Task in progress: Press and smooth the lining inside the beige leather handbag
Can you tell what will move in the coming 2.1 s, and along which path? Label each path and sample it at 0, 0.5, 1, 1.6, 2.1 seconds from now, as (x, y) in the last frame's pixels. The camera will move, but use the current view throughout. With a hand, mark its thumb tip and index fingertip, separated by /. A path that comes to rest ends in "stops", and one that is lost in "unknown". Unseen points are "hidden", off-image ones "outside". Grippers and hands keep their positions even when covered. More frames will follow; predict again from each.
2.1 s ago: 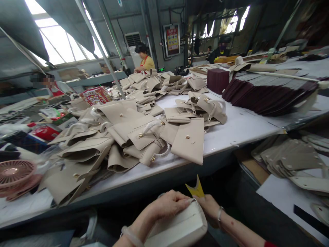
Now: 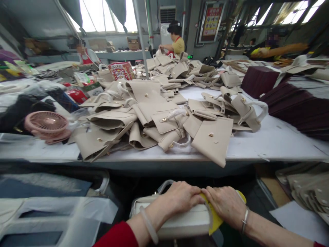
beige leather handbag: (172, 218) (158, 211) (150, 208) (142, 212) (143, 215)
yellow notched smoothing tool: (217, 210) (182, 195) (144, 191) (144, 191) (149, 193)
left hand: (207, 200)/(206, 200) (139, 190)/(147, 199) (129, 199)/(139, 192) (130, 210)/(131, 192) (130, 211)/(136, 213)
right hand: (205, 191)/(210, 199) (170, 183)/(177, 190) (127, 187)/(141, 185) (126, 192)/(138, 189) (130, 195)/(142, 192)

